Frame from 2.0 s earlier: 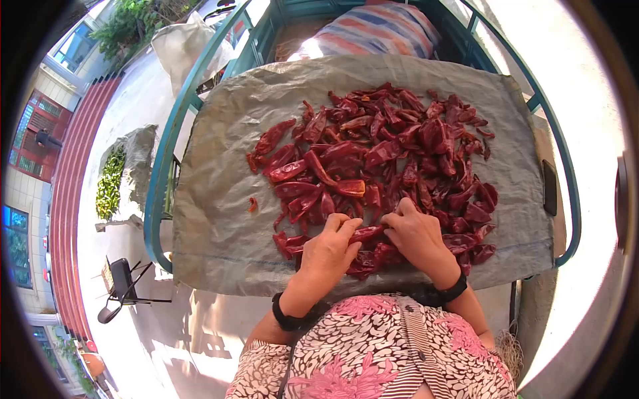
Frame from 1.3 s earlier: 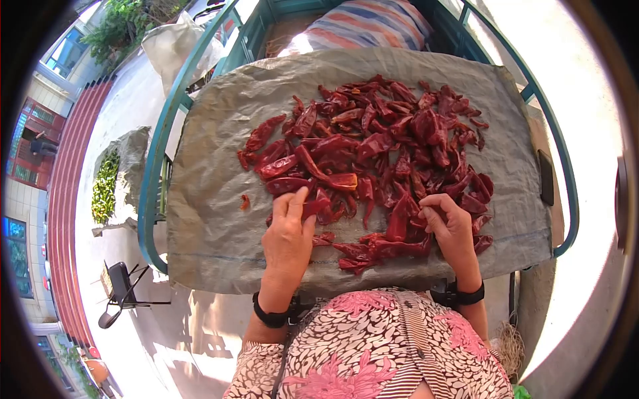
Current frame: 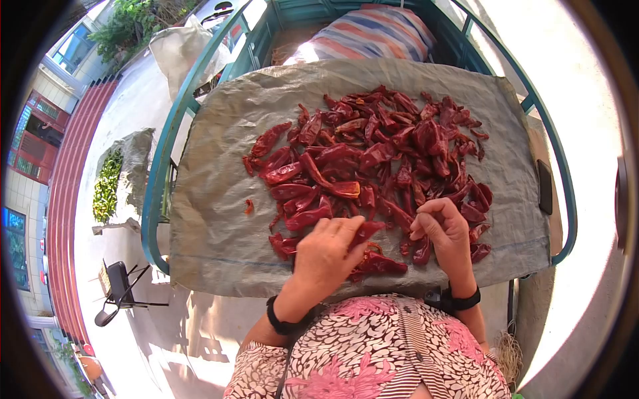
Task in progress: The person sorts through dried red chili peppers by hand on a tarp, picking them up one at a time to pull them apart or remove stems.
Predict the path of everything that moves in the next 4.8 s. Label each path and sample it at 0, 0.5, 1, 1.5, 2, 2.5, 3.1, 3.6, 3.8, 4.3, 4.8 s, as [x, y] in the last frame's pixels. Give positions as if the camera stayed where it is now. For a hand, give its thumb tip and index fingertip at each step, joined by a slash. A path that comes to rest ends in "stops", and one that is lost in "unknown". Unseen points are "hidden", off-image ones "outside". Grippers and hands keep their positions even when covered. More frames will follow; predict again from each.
broad dried red chili pepper: [364, 233] [266, 212] stops
curved dried red chili pepper: hidden [326, 212] [337, 227] [376, 225] [362, 230] hidden hidden hidden hidden hidden hidden
short dried red chili pepper: hidden hidden hidden hidden [391, 205] [385, 212] [391, 233] hidden hidden hidden hidden
slim dried red chili pepper: hidden hidden hidden hidden hidden hidden [414, 206] [396, 222] [394, 226] [390, 229] [396, 230]
left hand: [362, 246]/[360, 217] [275, 225]/[257, 205] [336, 236]/[331, 213] [381, 244]/[388, 226] [340, 223]/[342, 198] [359, 224]/[360, 201] [383, 241]/[389, 224] [387, 230]/[395, 208] [385, 235]/[388, 217] [381, 236]/[381, 223] [382, 240]/[389, 224]
right hand: [422, 216]/[419, 211] [408, 224]/[411, 205] [402, 228]/[406, 207] [396, 243]/[393, 230] [416, 200]/[413, 182] [410, 201]/[411, 192] [411, 213]/[418, 203] [401, 232]/[402, 218] [406, 231]/[406, 220] [411, 215]/[408, 208] [428, 171]/[424, 158]

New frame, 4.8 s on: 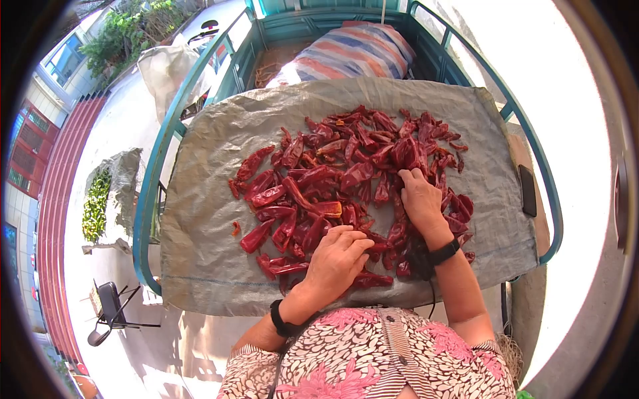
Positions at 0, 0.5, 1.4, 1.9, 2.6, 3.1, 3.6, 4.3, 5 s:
long dried red chili pepper: [407, 180] [371, 219] [365, 233] [374, 224] [373, 222] [373, 222] hidden hidden hidden
dried red chili pepper: hidden hidden hidden [399, 182] [363, 232] [351, 210] hidden hidden hidden
wide dried red chili pepper: hidden hidden hidden hidden hidden [386, 191] [378, 222] [382, 218] [389, 211]
dark red dried chili pepper: hidden hidden hidden hidden hidden hidden hidden [430, 233] [417, 227]
left hand: [365, 256]/[370, 241] [365, 241]/[351, 212] [359, 245]/[366, 224] [360, 247]/[368, 229] [359, 241]/[358, 223] [349, 223]/[344, 201] [377, 235]/[374, 213] [380, 234]/[382, 207] [396, 252]/[402, 227]
right hand: [407, 187]/[403, 175] [386, 227]/[380, 206] [415, 197]/[409, 200] [403, 191]/[409, 181] [398, 221]/[393, 211] [381, 204]/[385, 194] [378, 249]/[388, 227] [452, 207]/[454, 200] [436, 223]/[443, 217]

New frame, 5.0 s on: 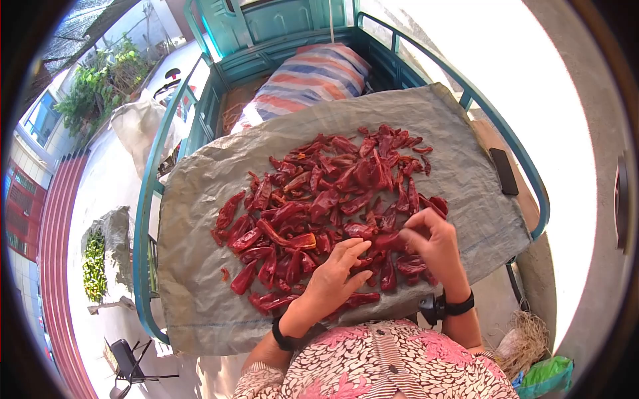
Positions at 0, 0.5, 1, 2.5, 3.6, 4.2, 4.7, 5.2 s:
dark red dried chili pepper: [388, 241] [372, 264] [372, 265] hidden hidden hidden hidden hidden
dried red chili pepper: hidden hidden [431, 186] [369, 262] hidden hidden hidden hidden
dried red chili pepper: hidden hidden hidden hidden [380, 191] [365, 247] [372, 264] [356, 260]
left hand: [368, 270]/[369, 246] [367, 274]/[370, 252] [367, 286]/[373, 267] [359, 270]/[362, 250] [364, 287]/[372, 270] [359, 264]/[362, 250] [364, 273]/[369, 253] [366, 229]/[366, 209]
right hand: [403, 235]/[408, 227] [392, 253]/[395, 249] [426, 191]/[433, 181] [384, 252]/[377, 252] [376, 200]/[377, 182] [380, 250]/[379, 251] [386, 250]/[383, 251] [435, 209]/[435, 201]

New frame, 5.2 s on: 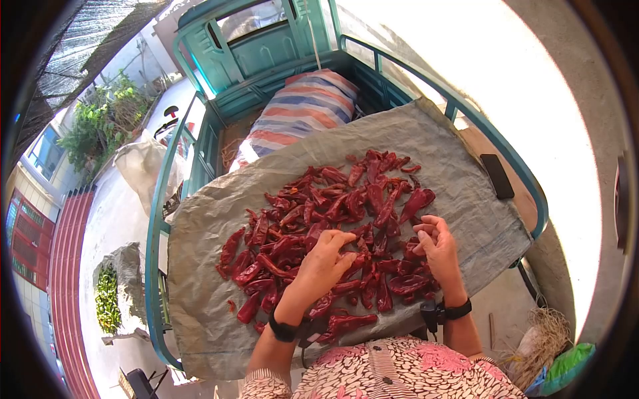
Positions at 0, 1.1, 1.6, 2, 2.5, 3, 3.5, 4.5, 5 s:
dried red chili pepper: [344, 245] [367, 269] [400, 234] hidden hidden hidden hidden hidden hidden
flat dried red chili pepper: hidden hidden hidden [330, 220] [364, 259] [383, 245] hidden hidden hidden
large dried red chili pepper: hidden hidden hidden hidden hidden hidden [311, 209] [356, 247] [370, 248]
left hand: [353, 257]/[352, 238] [357, 271]/[362, 263] [341, 250]/[337, 236] [345, 232]/[337, 212] [351, 273]/[353, 264] [333, 272]/[327, 261] [329, 221]/[321, 208] [342, 254]/[337, 253] [321, 255]/[316, 243]
right hand: [421, 229]/[421, 221] [376, 267]/[376, 261] [417, 244]/[419, 242] [432, 229]/[434, 219] [385, 251]/[380, 248] [411, 243]/[406, 237] [391, 262]/[394, 243] [378, 228]/[369, 226] [395, 231]/[392, 224]

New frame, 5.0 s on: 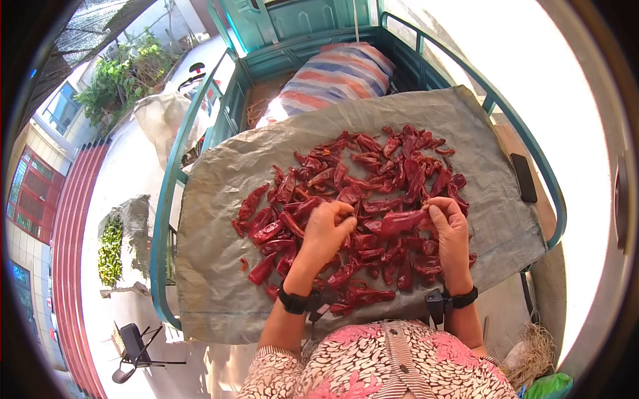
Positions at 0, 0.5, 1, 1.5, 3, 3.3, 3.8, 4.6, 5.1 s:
large dried red chili pepper: [402, 221] [397, 206] stops
glossy dried red chili pepper: hidden [339, 173] [343, 178] [373, 223] [361, 240] [347, 234] [325, 226] hidden hidden
long wrinkled red chili pepper: [251, 204] [251, 204] [251, 204] [251, 204] [251, 204] [251, 204] [256, 200] [349, 217] hidden
left hand: [352, 221]/[348, 208] [347, 182]/[343, 178] [344, 186]/[335, 180] [386, 231]/[382, 227] [357, 244]/[357, 236] [317, 203]/[304, 187] [255, 209]/[247, 201] [337, 233]/[336, 211] [342, 244]/[340, 221]
right hand: [433, 207]/[430, 200] [409, 223]/[408, 212] [394, 231]/[392, 220] [394, 226]/[389, 223] [387, 238]/[381, 231] [393, 235]/[388, 224] unknown

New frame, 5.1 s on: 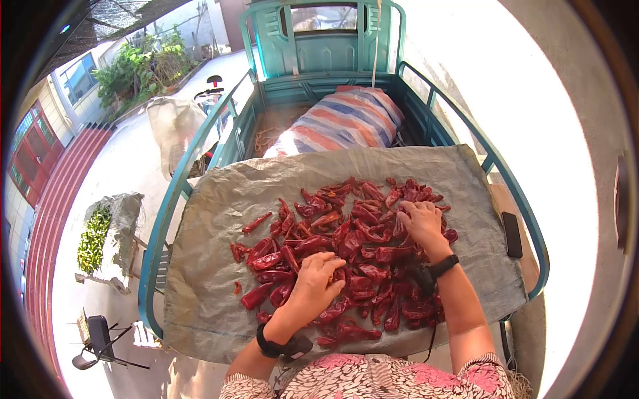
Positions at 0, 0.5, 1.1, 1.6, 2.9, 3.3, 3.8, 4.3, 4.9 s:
dark red dried chili pepper: hidden hidden [403, 223] [398, 220] [382, 293] hidden hidden hidden hidden
slender dried red chili pepper: hidden hidden hidden hidden hidden hidden [406, 190] [417, 234] [392, 274]
left hand: [340, 283]/[342, 262] [350, 290]/[354, 271] [360, 305]/[365, 287] [362, 314]/[368, 295] [378, 302]/[377, 285] [386, 313]/[385, 292] [377, 323]/[376, 304] [387, 298]/[370, 266] [390, 289]/[381, 271]
right hand: [399, 216]/[404, 205] [401, 214]/[404, 207] [399, 218]/[400, 216] [392, 214]/[397, 209] [421, 291]/[416, 287] [436, 215]/[433, 209] [412, 196]/[414, 194] [418, 239]/[415, 234] [421, 220]/[415, 216]

